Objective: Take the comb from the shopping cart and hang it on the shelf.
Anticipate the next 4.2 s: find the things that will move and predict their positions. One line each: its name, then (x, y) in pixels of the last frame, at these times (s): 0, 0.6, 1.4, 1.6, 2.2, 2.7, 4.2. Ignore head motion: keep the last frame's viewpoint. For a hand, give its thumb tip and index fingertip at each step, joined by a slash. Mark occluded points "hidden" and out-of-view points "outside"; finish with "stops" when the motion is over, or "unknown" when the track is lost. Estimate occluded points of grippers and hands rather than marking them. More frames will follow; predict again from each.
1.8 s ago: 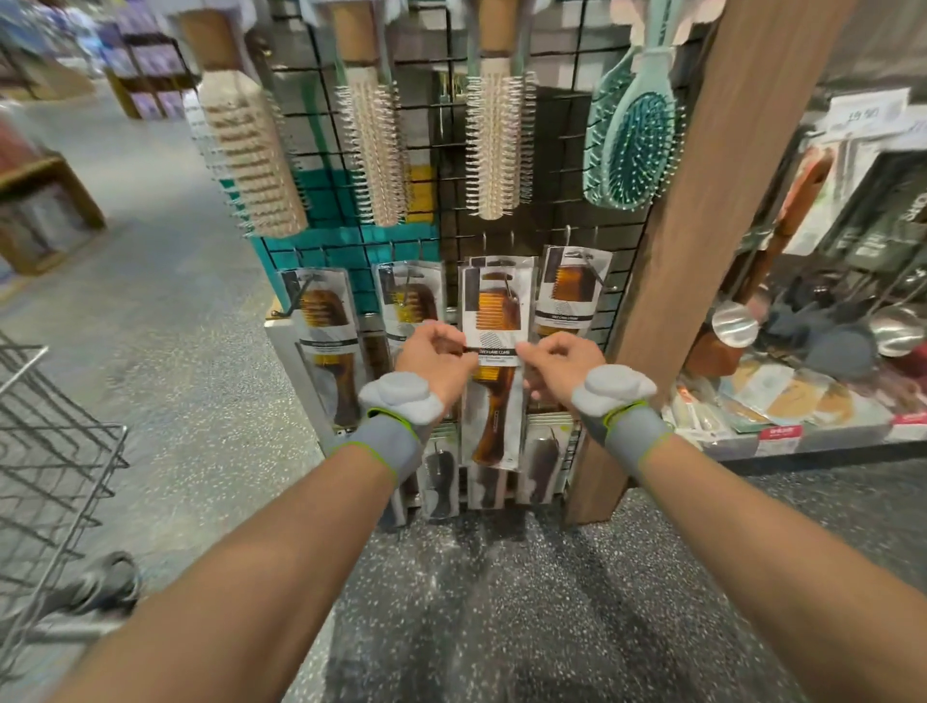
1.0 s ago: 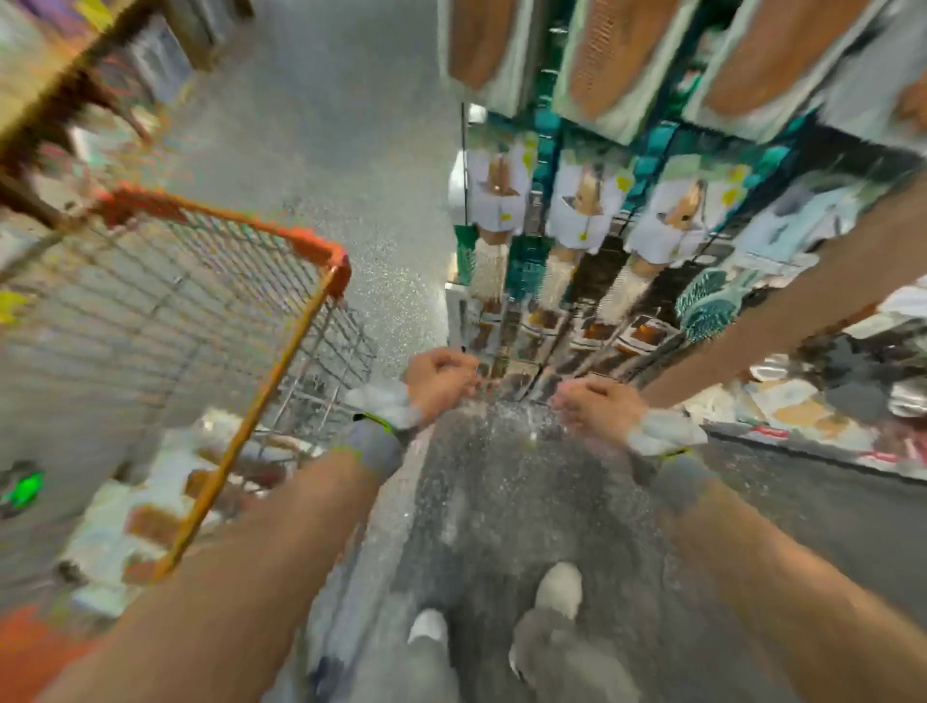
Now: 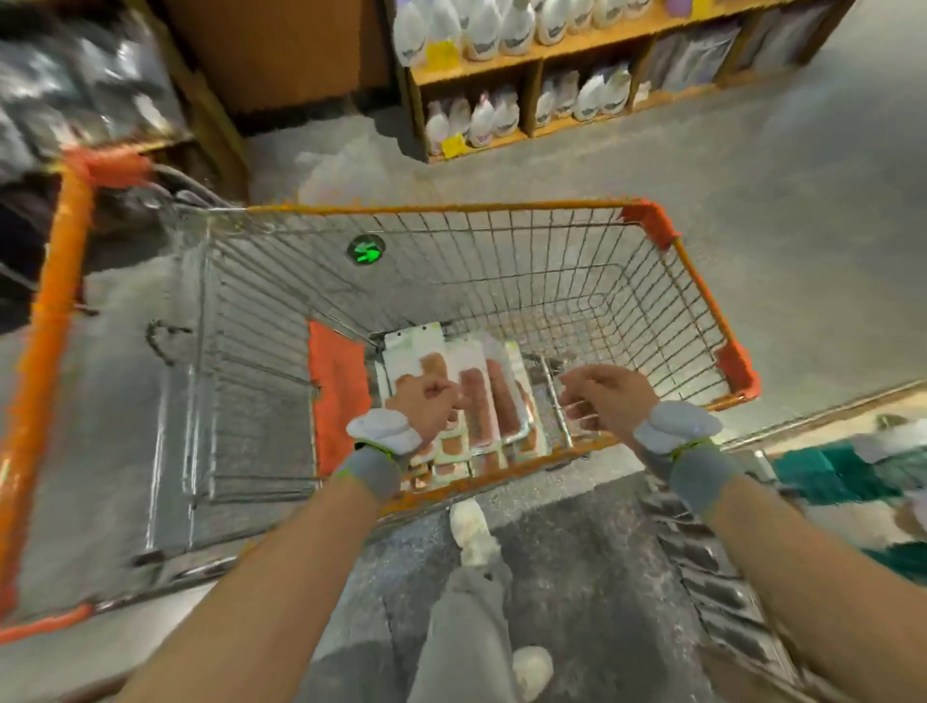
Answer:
packaged rectangular wooden comb: (474, 399) (474, 399) (474, 399) (474, 399) (498, 383) (488, 388) (473, 391)
left hand: (451, 392)/(458, 393) (412, 373)/(415, 387) (449, 388)/(452, 385) (442, 393)/(446, 389) (463, 383)/(468, 384) (487, 360)/(470, 373) (455, 351)/(443, 372)
right hand: (566, 381)/(559, 385) (508, 361)/(506, 366) (478, 381)/(512, 378) (471, 386)/(506, 379) (498, 380)/(509, 377) (495, 372)/(519, 369) (469, 380)/(482, 383)

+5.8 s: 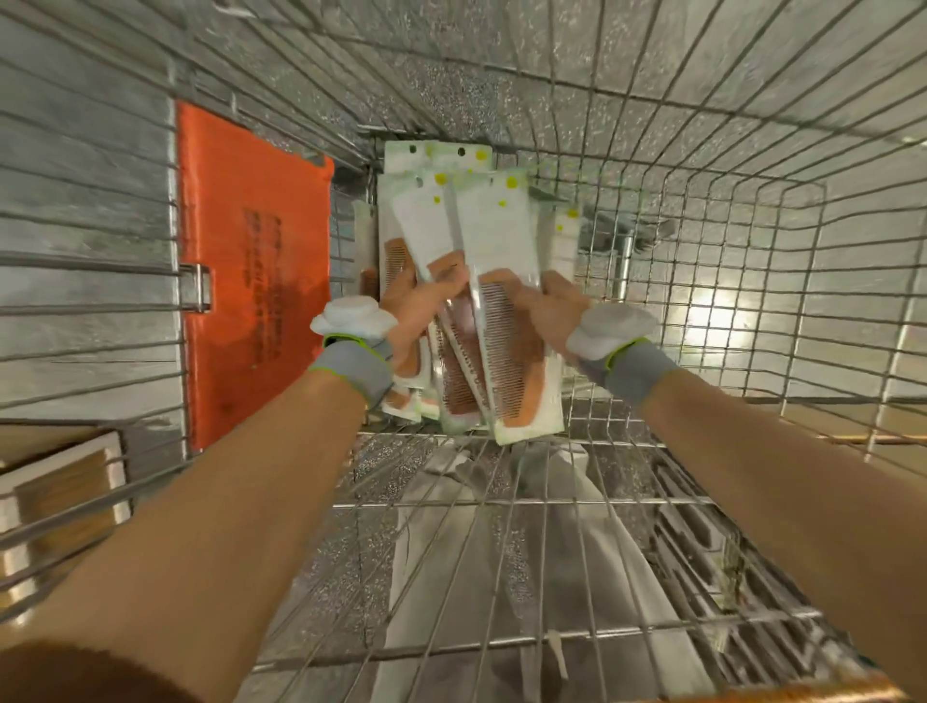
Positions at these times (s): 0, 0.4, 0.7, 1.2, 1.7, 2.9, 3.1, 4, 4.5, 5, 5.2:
packaged wooden comb with handle: (464, 249) (464, 249) (455, 250) (479, 257) (569, 306) hidden hidden hidden hidden hidden hidden
packaged curved wooden comb: (507, 312) (431, 330) (402, 334) (406, 328) (466, 334) hidden hidden hidden hidden hidden hidden
left hand: (465, 270)/(462, 262) (438, 289)/(429, 283) (401, 282)/(390, 288) (404, 275)/(390, 276) (499, 257)/(482, 257) unknown
right hand: (499, 268)/(509, 282) (457, 308)/(447, 312) (475, 294)/(484, 292) (479, 270)/(509, 255) (572, 309)/(580, 308) unknown

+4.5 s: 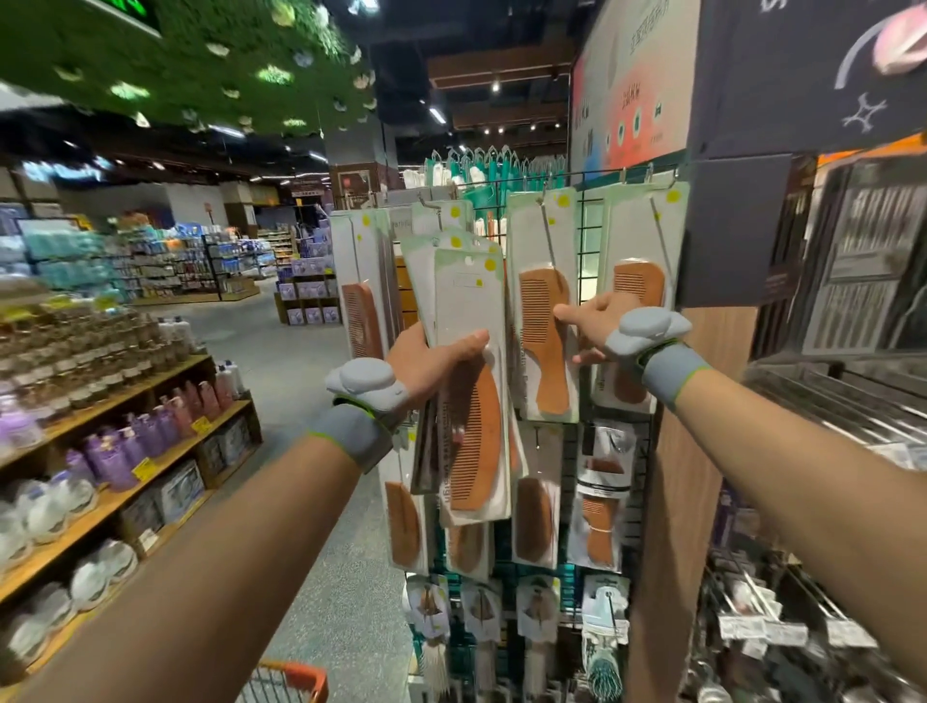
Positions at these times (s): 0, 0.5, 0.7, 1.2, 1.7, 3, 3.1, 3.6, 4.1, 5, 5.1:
packaged curved wooden comb: (472, 388) (459, 429) (418, 484) (520, 478) (714, 377) (706, 338) (693, 328) (649, 313) (640, 317) (679, 338) (664, 352)
packaged rectangular wooden comb: hidden hidden hidden (497, 388) (554, 374) (550, 349) (550, 349) (545, 360) (505, 374) (476, 399) (474, 400)
left hand: (484, 330)/(468, 327) (493, 339)/(490, 350) (495, 340)/(499, 355) (506, 327)/(523, 350) (562, 301)/(553, 320) (554, 290)/(559, 305) (554, 290)/(557, 305) (548, 300)/(548, 308) (510, 311)/(516, 319) (471, 335)/(476, 342) (470, 337)/(476, 347)
right hand: (549, 305)/(570, 327) (502, 376)/(517, 380) (497, 382)/(514, 384) (583, 349)/(596, 361) (692, 323)/(700, 326) (678, 300)/(685, 305) (657, 291)/(669, 306) (653, 312)/(658, 337) (640, 314)/(677, 318) (681, 293)/(676, 307) (681, 299)/(677, 306)

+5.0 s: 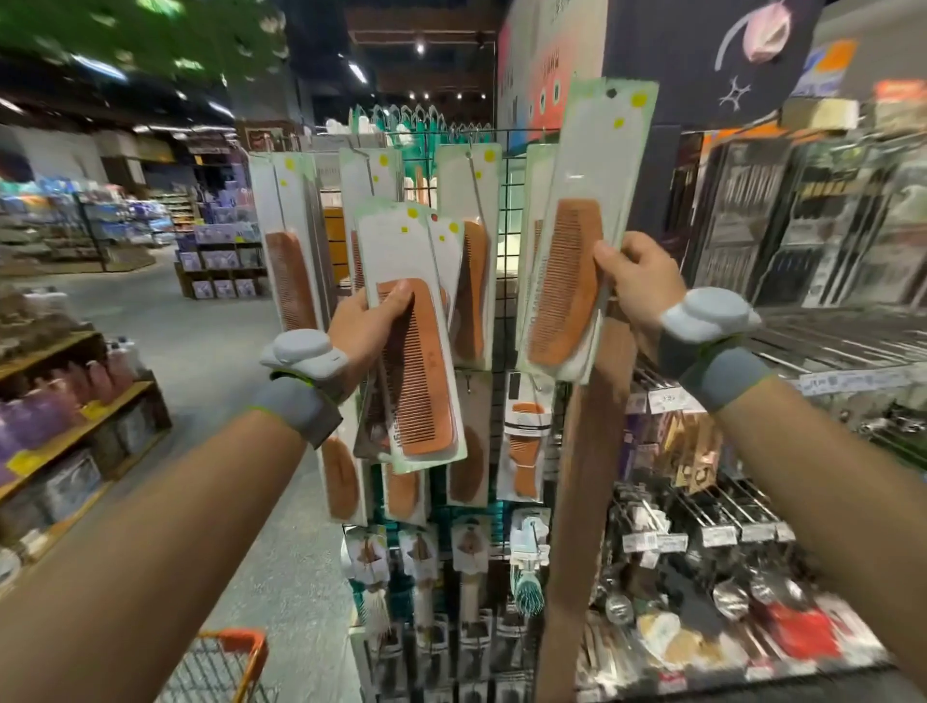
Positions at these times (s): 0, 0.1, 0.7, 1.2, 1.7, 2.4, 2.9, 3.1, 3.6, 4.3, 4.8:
packaged curved wooden comb: (582, 239) (577, 248) (480, 485) (472, 470) (470, 451) stops
packaged rectangular wooden comb: (411, 341) (409, 341) (380, 490) (405, 489) (411, 489) (432, 468) (404, 365) (373, 301) (372, 280) (376, 264) (368, 251)
packaged rectangular wooden comb: hidden hidden hidden hidden hidden (374, 490) (306, 410) (271, 354) (275, 328) (269, 342) (275, 356)
packaged rectangular wooden comb: hidden hidden hidden hidden hidden hidden (269, 336) hidden hidden hidden (233, 301)
left hand: (405, 278)/(410, 287) (405, 279)/(410, 291) (381, 435)/(381, 452) (408, 438)/(407, 446) (417, 438)/(415, 451) (419, 422)/(421, 432) (310, 370)/(322, 372) (273, 305)/(280, 313) (269, 281)/(273, 289) (263, 295)/(270, 309) (269, 312)/(275, 321)
right hand: (591, 238)/(587, 252) (591, 243)/(588, 252) (492, 481)/(492, 484) (481, 460)/(489, 472) (471, 438)/(491, 467) (438, 458)/(439, 463) (407, 354)/(418, 351) (373, 291)/(385, 293) (373, 270)/(388, 287) (378, 261)/(404, 283) (287, 342)/(315, 343)

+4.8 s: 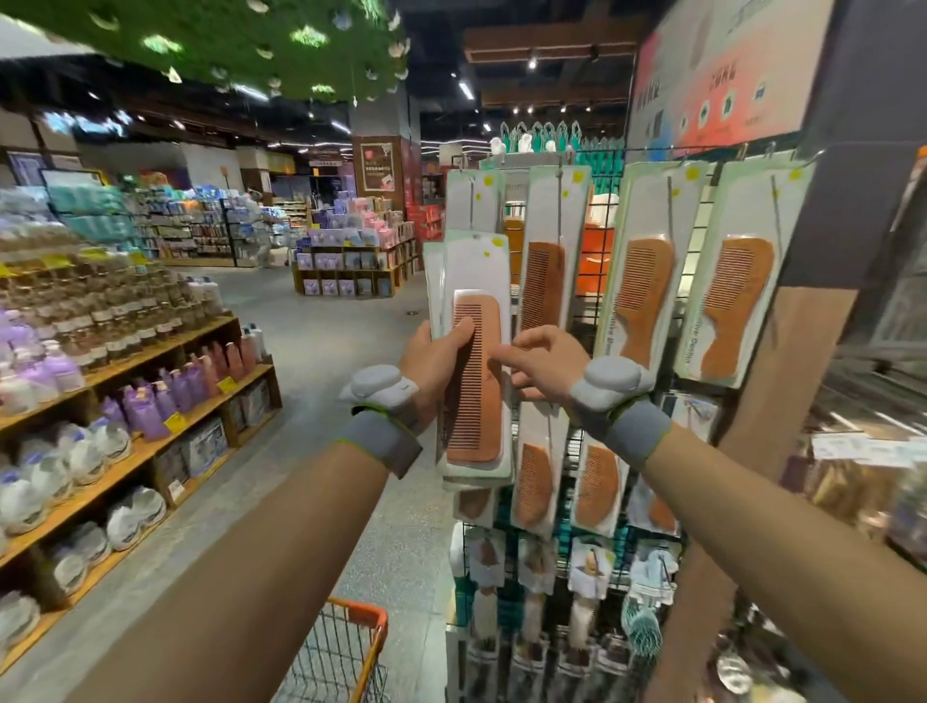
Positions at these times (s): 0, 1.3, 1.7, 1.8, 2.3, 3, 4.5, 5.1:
packaged rectangular wooden comb: (477, 358) (446, 283) (451, 289) (456, 281) (462, 274) (469, 222) stops
packaged rectangular wooden comb: (436, 304) (380, 330) (395, 317) (397, 314) (408, 323) (457, 355) (554, 278) (548, 280)
left hand: (470, 316)/(464, 325) (385, 293)/(387, 293) (401, 283)/(404, 286) (401, 279)/(403, 281) (412, 290)/(416, 289) (454, 314)/(457, 321) (529, 289)/(530, 278) (468, 383)/(476, 385)
right hand: (487, 346)/(507, 348) (466, 288)/(480, 282) (471, 288)/(481, 287) (472, 277)/(491, 272) (472, 285)/(492, 299) (479, 333)/(485, 349) (564, 277)/(578, 289) (507, 374)/(513, 396)

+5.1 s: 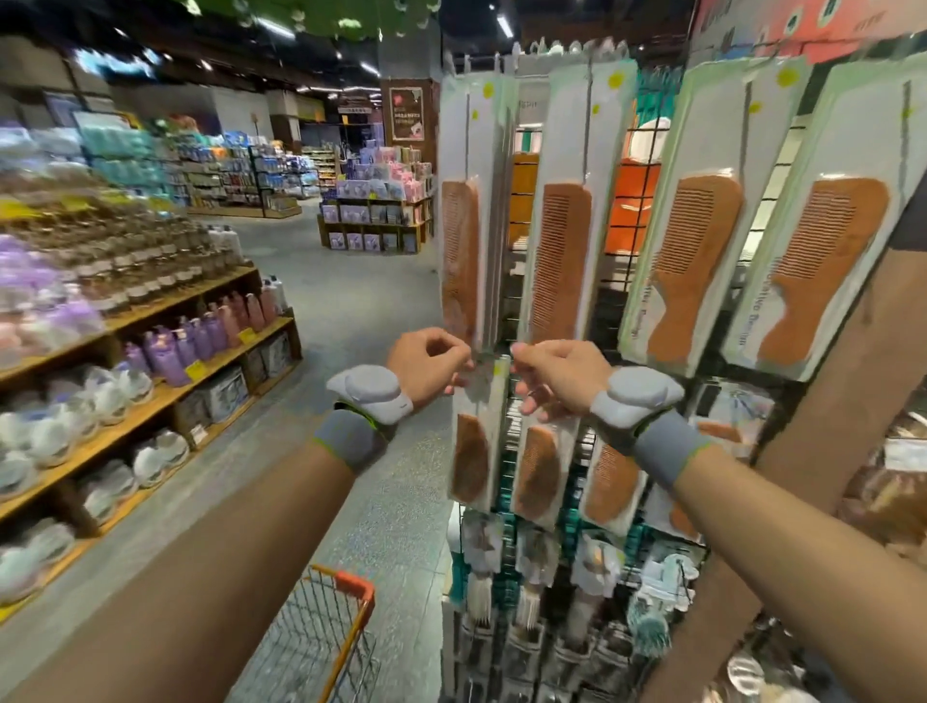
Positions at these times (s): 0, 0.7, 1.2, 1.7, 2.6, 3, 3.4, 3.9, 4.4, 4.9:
left hand: (463, 353)/(470, 356) (157, 681)/(160, 687) outside outside outside outside outside outside outside outside
right hand: (509, 346)/(513, 374) (234, 629)/(231, 626) outside outside outside outside outside outside outside outside

